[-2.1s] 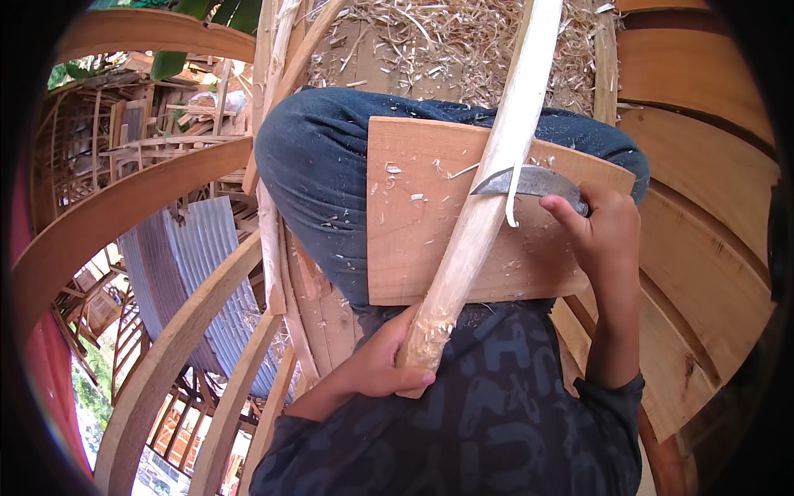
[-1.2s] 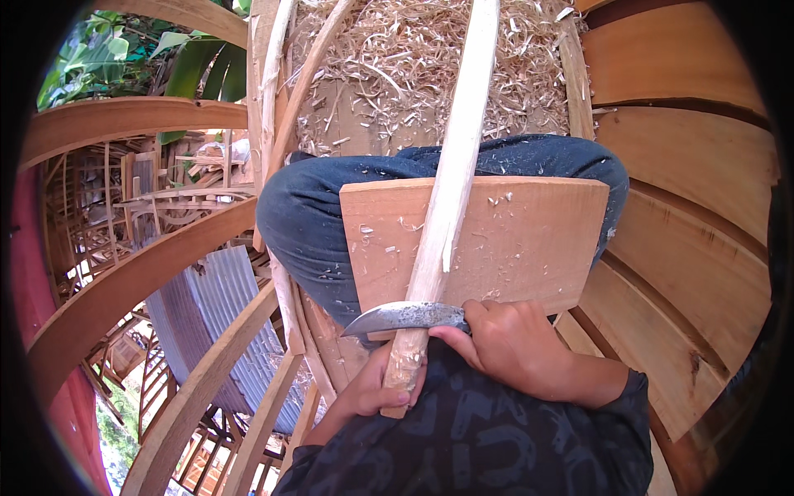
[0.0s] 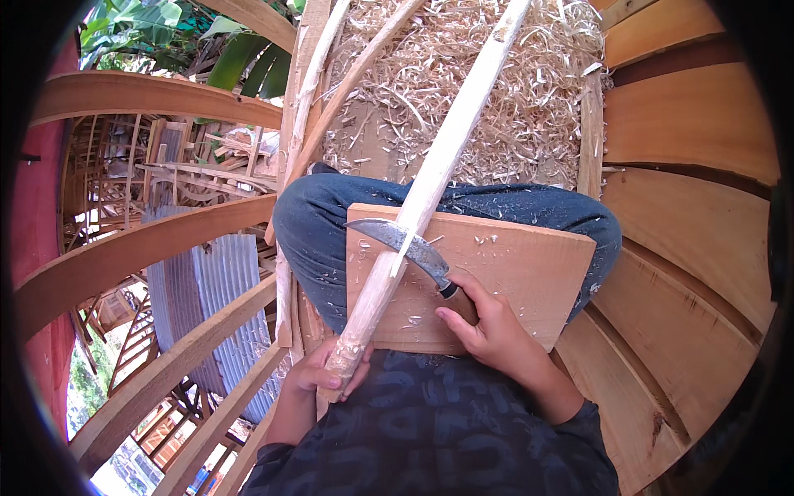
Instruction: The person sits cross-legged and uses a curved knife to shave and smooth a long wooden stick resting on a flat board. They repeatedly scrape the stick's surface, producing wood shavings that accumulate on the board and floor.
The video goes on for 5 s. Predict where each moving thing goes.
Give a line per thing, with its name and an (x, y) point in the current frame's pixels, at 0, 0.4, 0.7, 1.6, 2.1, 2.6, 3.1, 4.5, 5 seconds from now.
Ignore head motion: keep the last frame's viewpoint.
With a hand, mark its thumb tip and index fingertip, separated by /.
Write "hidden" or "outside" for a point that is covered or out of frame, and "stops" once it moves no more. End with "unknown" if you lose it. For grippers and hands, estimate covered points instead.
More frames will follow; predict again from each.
curved knife with wooden handle: (429, 262) (415, 284) (446, 261) (411, 309) (448, 251) (453, 247) (417, 311) (420, 301) (474, 216)
right hand: (442, 315)/(446, 276) (433, 335)/(431, 303) (463, 304)/(453, 288) (455, 318)/(447, 299) (467, 297)/(469, 265) (472, 297)/(460, 277) (452, 324)/(437, 301) (462, 306)/(452, 287) (490, 269)/(472, 258)

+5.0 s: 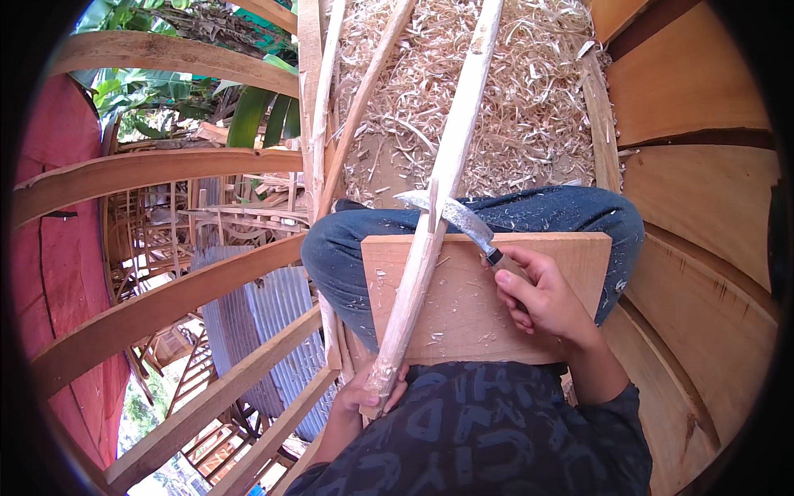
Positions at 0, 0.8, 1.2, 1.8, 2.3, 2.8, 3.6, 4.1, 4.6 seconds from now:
curved knife with wooden handle: (476, 232) (444, 262) (481, 211) (495, 208) (510, 255) (483, 303) (499, 260) (510, 225) (508, 211)
long pale shaved wooden stick: (443, 188) (443, 180) (446, 184) (448, 184) (447, 200) (464, 227) (467, 223) (470, 208) (469, 198)
left hand: (374, 400)/(401, 372) (374, 400)/(401, 371) (372, 403)/(399, 377) (374, 401)/(403, 373) (367, 397)/(406, 377) (394, 406)/(431, 381) (393, 406)/(434, 382) (395, 405)/(437, 383) (392, 399)/(436, 377)
right hand: (496, 282)/(482, 273) (485, 276)/(471, 278) (503, 246)/(488, 248) (501, 266)/(496, 262) (504, 285)/(507, 287) (480, 321)/(516, 323) (492, 279)/(533, 282) (505, 243)/(550, 251) (506, 226)/(555, 240)

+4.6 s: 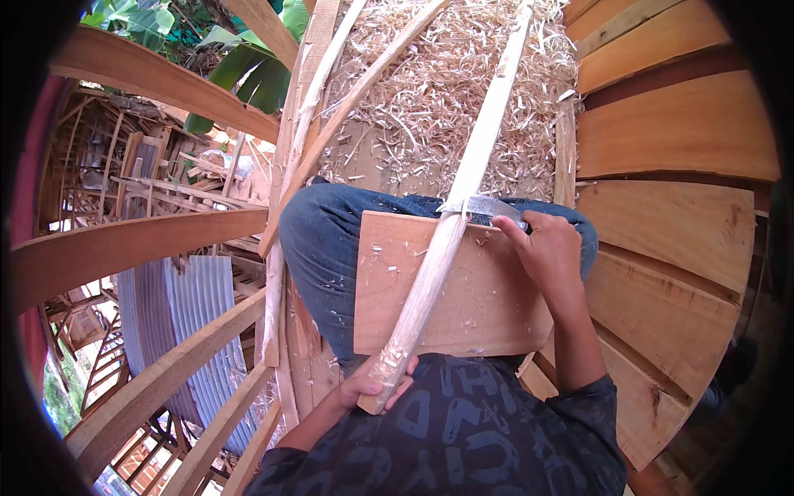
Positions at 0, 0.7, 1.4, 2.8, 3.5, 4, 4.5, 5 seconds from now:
curved knife with wooden handle: (496, 210) (493, 195) (471, 260) (482, 224) (459, 279) (476, 237) stops
long pale shaved wooden stick: (465, 192) (469, 179) (459, 195) (461, 202) (466, 185) (451, 190) (446, 191) (436, 193)
left hand: (375, 389)/(411, 368) (382, 391)/(409, 369) (382, 397)/(403, 373) (385, 388)/(409, 366) (382, 389)/(403, 362) (381, 392)/(400, 363) (370, 393)/(391, 367) (366, 393)/(388, 368)
right hand: (497, 220)/(532, 240) (495, 206)/(523, 224) (474, 271)/(500, 283) (474, 236)/(521, 241) (473, 312)/(470, 308) (483, 264)/(484, 268) (487, 271)/(480, 260) (493, 271)/(477, 248)

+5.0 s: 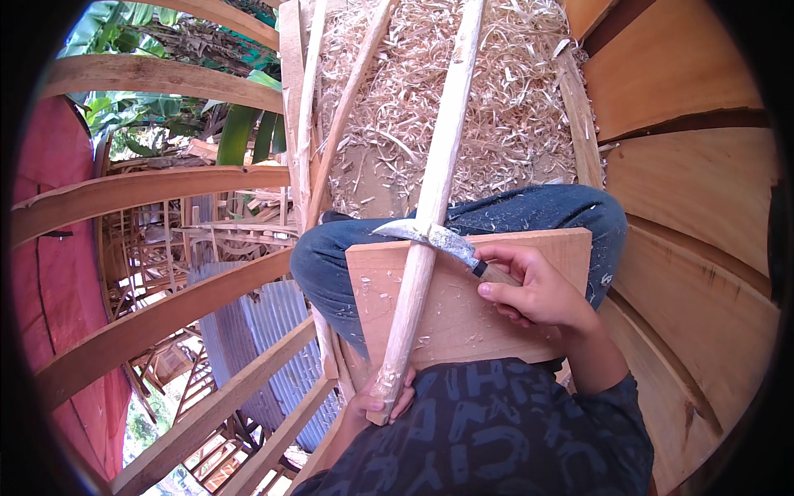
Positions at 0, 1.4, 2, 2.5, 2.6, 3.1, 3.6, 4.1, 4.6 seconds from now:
curved knife with wooden handle: (459, 249) (466, 231) (467, 224) (478, 216) (459, 246) (512, 237) (544, 220) (542, 222) (524, 291)
long pale shaved wooden stick: (432, 205) (447, 184) (447, 183) (446, 185) (446, 191) (455, 181) (446, 207) (456, 223) (467, 223)
left hand: (377, 406)/(408, 380) (388, 406)/(416, 382) (387, 405)/(416, 381) (389, 405)/(418, 382) (389, 405)/(418, 382) (419, 394)/(408, 362) (414, 376)/(393, 351) (458, 384)/(461, 361) (449, 406)/(470, 379)
right hand: (478, 289)/(466, 263) (492, 278)/(480, 238) (496, 267)/(478, 247) (514, 268)/(491, 242) (493, 300)/(473, 269) (501, 256)/(511, 264) (530, 222)/(546, 249) (534, 224)/(551, 249) (513, 308)/(542, 307)

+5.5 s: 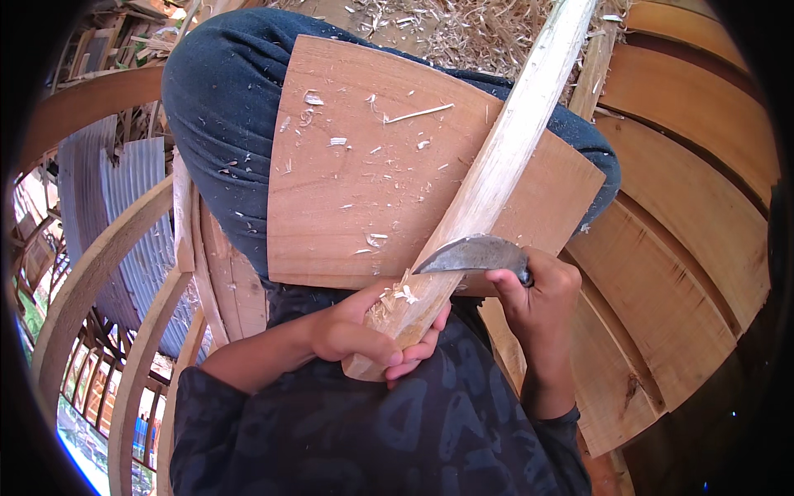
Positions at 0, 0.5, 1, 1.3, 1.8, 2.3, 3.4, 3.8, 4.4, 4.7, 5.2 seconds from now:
curved knife with wooden handle: (494, 255) (578, 180) (506, 225) (554, 247) (573, 181) (502, 238) (446, 307) (485, 247) (446, 307) (580, 227) (556, 211)
long pale shaved wooden stick: (511, 146) (501, 150) (500, 156) (498, 159) (495, 169) (488, 172) (489, 179) (488, 174) (483, 184) (484, 184) (482, 191)
left hand: (400, 365)/(443, 325) (380, 362)/(435, 328) (382, 364)/(434, 330) (381, 364)/(432, 334) (381, 371)/(434, 336) (387, 363)/(435, 329) (378, 377)/(426, 337) (385, 374)/(428, 333) (397, 380)/(432, 325) (389, 393)/(434, 326) (395, 392)/(439, 323)
right hand: (466, 281)/(515, 288) (552, 207)/(572, 244) (507, 231)/(538, 250) (525, 266)/(548, 277) (548, 208)/(561, 237) (493, 246)/(529, 259) (442, 317)/(494, 306) (471, 252)/(521, 264) (431, 325)/(487, 313) (551, 247)/(553, 271) (537, 239)/(549, 262)

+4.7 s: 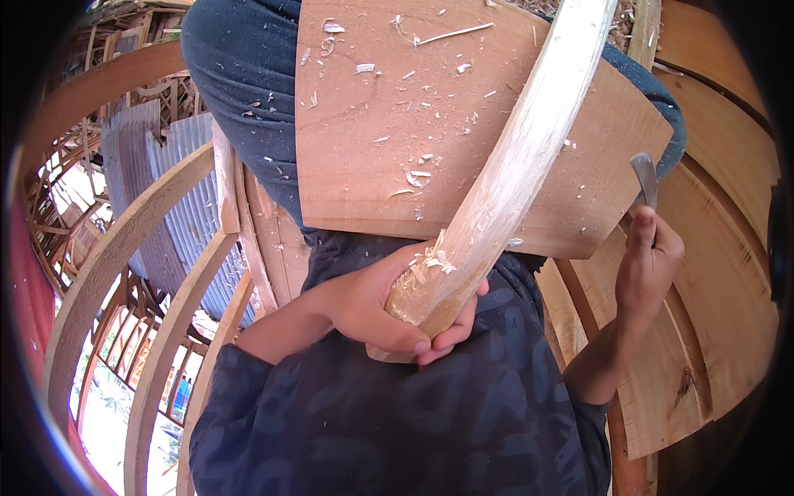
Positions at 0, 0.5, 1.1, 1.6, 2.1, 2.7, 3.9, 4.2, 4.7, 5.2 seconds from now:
curved knife with wooden handle: (648, 186) (622, 167) (566, 210) (538, 219) (681, 158) (570, 181) (592, 140) (652, 98) (621, 125) (487, 144)
long pale shaved wooden stick: (543, 122) (542, 129) (552, 135) (555, 132) (560, 122) (561, 117) (557, 101) (548, 106) (493, 87) (467, 82)
left hand: (427, 360)/(486, 285) (433, 359)/(492, 283) (461, 350)/(495, 264) (459, 344)/(487, 250) (451, 341)/(478, 238) (445, 334)/(466, 244) (430, 321)/(435, 241) (425, 326)/(431, 248) (384, 312)/(387, 221) (365, 313)/(362, 236)
right hand: (618, 204)/(617, 237) (602, 196)/(613, 227) (545, 226)/(580, 238) (512, 246)/(569, 251) (666, 176)/(650, 221) (545, 201)/(601, 217) (571, 157)/(613, 193) (643, 129)/(646, 185) (599, 170)/(594, 197) (494, 177)/(535, 195)

